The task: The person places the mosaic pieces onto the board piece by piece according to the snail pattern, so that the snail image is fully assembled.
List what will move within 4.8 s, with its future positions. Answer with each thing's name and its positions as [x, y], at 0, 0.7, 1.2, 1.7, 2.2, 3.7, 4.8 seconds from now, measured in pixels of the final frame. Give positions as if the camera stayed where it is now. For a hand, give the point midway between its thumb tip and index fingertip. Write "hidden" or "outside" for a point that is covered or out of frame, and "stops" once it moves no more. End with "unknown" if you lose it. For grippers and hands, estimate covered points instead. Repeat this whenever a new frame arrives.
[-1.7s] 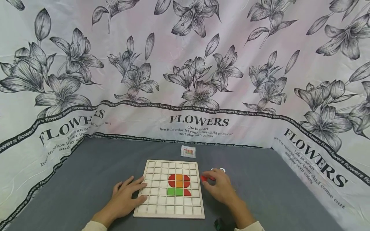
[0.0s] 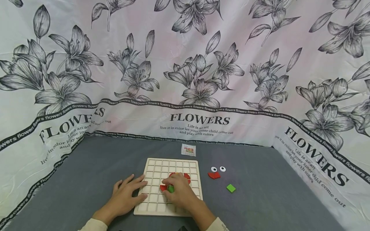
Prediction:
green square tile: [231, 188] [231, 188] [231, 188] [231, 188] hidden [231, 188] [204, 168]
right hand: [165, 186] [166, 187] [166, 187] [173, 176] [196, 163] [232, 187] [205, 169]

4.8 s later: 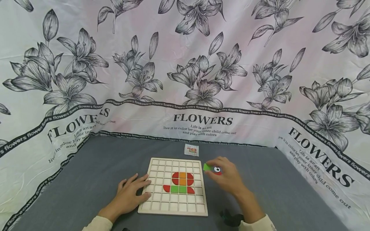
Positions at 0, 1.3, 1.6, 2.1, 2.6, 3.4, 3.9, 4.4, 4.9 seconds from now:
green square tile: [207, 167] [168, 175] [167, 178] [167, 180] stops
right hand: [208, 168] [170, 174] [169, 177] [168, 178] [175, 167] [217, 160] [221, 169] [221, 174] [220, 177]

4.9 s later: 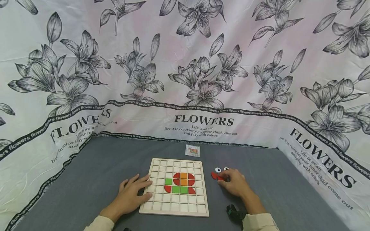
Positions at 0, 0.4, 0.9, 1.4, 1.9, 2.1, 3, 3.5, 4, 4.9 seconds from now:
red quarter-circle tile: [220, 177] [220, 168] [209, 161] [187, 160] [174, 165] [172, 168] [169, 174] stops
right hand: [221, 178] [220, 169] [210, 162] [187, 161] [175, 165] [172, 169] [170, 173] [172, 172] [179, 157] [213, 157]

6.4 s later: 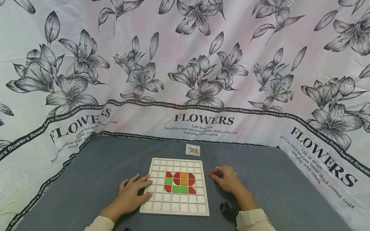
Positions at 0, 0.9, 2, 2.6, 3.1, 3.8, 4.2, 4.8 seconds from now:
red quarter-circle tile: [212, 175] [200, 161] [164, 168] [162, 173] stops
right hand: [215, 174] [203, 160] [168, 166] [165, 170] [165, 172] [168, 165] [181, 151] [209, 148]

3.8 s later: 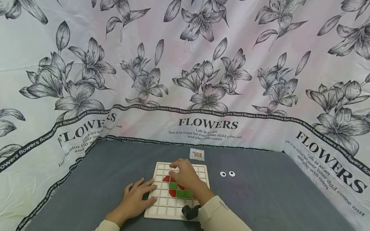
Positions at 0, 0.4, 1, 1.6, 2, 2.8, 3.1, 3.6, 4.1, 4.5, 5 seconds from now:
round white eye piece: hidden hidden hidden [232, 174] [232, 174] [231, 168] [225, 161] [209, 157] [186, 155] [179, 160] [174, 167]
right hand: [172, 168] [186, 155] [213, 152] [231, 160] [234, 169] [232, 167] [226, 161] [210, 157] [187, 155] [180, 158] [175, 167]

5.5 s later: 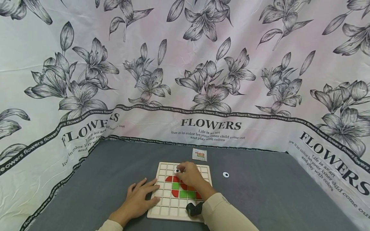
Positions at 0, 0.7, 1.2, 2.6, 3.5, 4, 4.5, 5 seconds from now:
round white eye piece: [226, 175] [226, 175] [226, 175] [226, 175] [224, 174] [225, 175] [223, 170] [209, 159]
right hand: [179, 170] [179, 172] [179, 171] [221, 147] [227, 170] [226, 171] [225, 169] [211, 158]

